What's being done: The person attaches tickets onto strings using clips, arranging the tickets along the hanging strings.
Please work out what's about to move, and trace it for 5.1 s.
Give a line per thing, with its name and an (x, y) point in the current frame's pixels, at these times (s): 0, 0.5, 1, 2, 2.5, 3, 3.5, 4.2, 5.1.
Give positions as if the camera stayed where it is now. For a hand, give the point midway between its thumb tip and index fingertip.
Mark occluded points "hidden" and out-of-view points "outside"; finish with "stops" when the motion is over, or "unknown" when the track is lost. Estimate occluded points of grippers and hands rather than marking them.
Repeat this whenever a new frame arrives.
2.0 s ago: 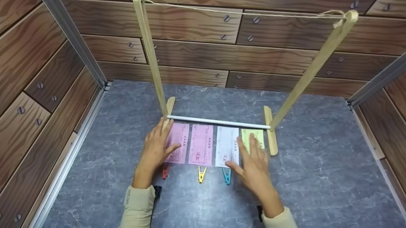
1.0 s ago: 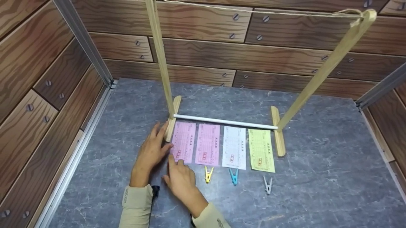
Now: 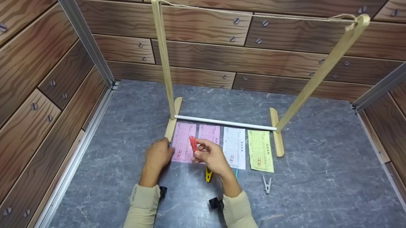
pink ticket: (184, 142) (184, 143) (185, 145) (179, 130) (179, 127) (181, 132) (182, 131) (179, 131) (179, 101)
red clip: (193, 145) (201, 142) (208, 140) (228, 137) (238, 137) (235, 136) (233, 137) (235, 136) (239, 129)
left hand: (178, 150) (184, 154) (182, 153) (181, 140) (185, 138) (183, 134) (186, 133) (181, 127) (177, 97)
right hand: (201, 149) (203, 147) (211, 143) (233, 137) (243, 136) (236, 139) (234, 139) (241, 133) (243, 128)

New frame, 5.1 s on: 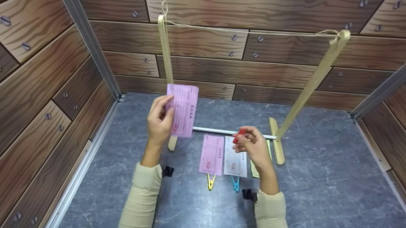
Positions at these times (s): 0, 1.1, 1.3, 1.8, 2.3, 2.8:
pink ticket: (182, 110) (182, 65) (181, 60) (184, 48) (185, 50) (186, 53)
red clip: (239, 136) (247, 116) (247, 111) (243, 91) (234, 72) (214, 28)
left hand: (180, 106) (174, 57) (173, 52) (178, 47) (179, 49) (180, 51)
right hand: (243, 135) (250, 118) (249, 114) (244, 97) (233, 81) (213, 39)

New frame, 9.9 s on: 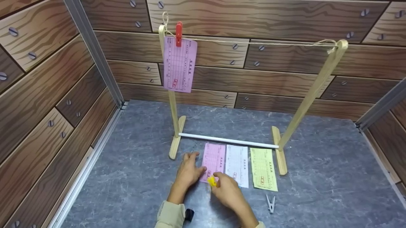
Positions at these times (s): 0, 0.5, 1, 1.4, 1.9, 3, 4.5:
pink ticket: (213, 162) (213, 163) (205, 164) (198, 162) (198, 162) (201, 158) (214, 107)
yellow clip: (212, 182) (221, 172) (236, 167) (238, 166) (238, 165) (243, 165) (259, 140)
left hand: (208, 162) (209, 170) (201, 171) (201, 165) (203, 166) (205, 155) (212, 105)
right hand: (219, 182) (225, 173) (239, 169) (241, 168) (240, 166) (247, 159) (264, 136)

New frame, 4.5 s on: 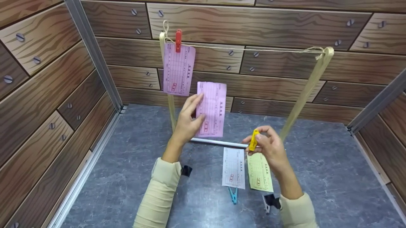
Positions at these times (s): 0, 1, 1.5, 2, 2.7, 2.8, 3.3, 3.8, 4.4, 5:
pink ticket: (211, 110) (215, 78) (215, 76) (218, 73) (218, 73) (218, 74) (217, 73) (215, 74) (213, 75) (215, 79)
yellow clip: (254, 141) (249, 69) (236, 40) (227, 34) (216, 39) (215, 41) (213, 44) (210, 44) (211, 44) (214, 59)
left hand: (210, 108) (212, 78) (211, 76) (215, 74) (213, 73) (213, 73) (212, 73) (210, 73) (211, 73) (212, 77)
right hand: (259, 137) (252, 70) (242, 40) (234, 33) (225, 34) (223, 35) (220, 39) (217, 39) (217, 42) (228, 39)

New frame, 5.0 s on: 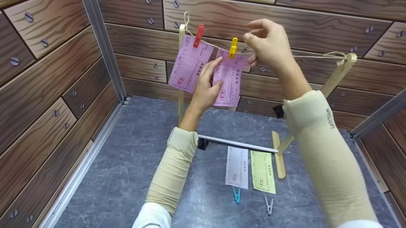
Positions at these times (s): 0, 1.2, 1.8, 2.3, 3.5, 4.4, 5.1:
white ticket: (237, 167) (237, 167) (237, 167) (237, 167) (229, 164) (229, 167) (232, 170)
blue clip: (237, 195) (237, 195) (237, 195) (237, 195) (233, 189) (258, 171) (261, 171)
left hand: (227, 75) (215, 108) (215, 135) (231, 154) (226, 169) (228, 173) (227, 173)
right hand: (250, 37) (282, 80) (276, 138) (258, 167) (242, 193) (260, 170) (264, 171)

